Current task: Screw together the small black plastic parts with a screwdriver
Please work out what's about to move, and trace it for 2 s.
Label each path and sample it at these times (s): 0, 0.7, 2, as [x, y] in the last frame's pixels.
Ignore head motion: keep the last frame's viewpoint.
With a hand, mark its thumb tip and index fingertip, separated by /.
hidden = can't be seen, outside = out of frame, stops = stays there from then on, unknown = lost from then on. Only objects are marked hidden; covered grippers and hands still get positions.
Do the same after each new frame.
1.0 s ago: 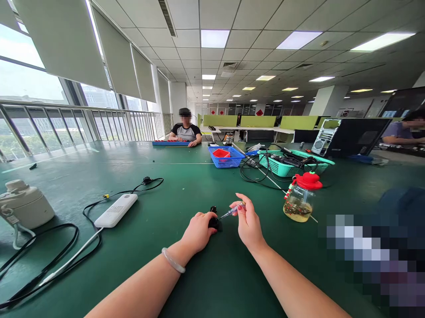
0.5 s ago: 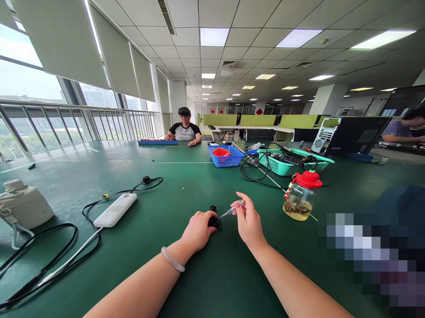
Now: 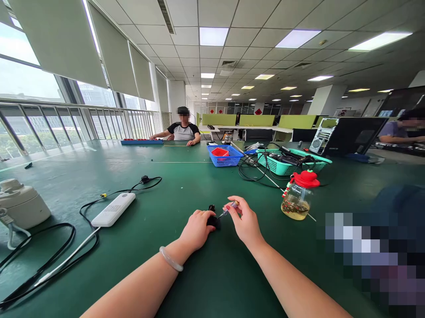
left hand: [213, 227]/[216, 216] [208, 216]/[212, 206] [215, 220]/[208, 214]
right hand: [230, 205]/[228, 199] [237, 202]/[237, 201] [234, 202]/[234, 204]

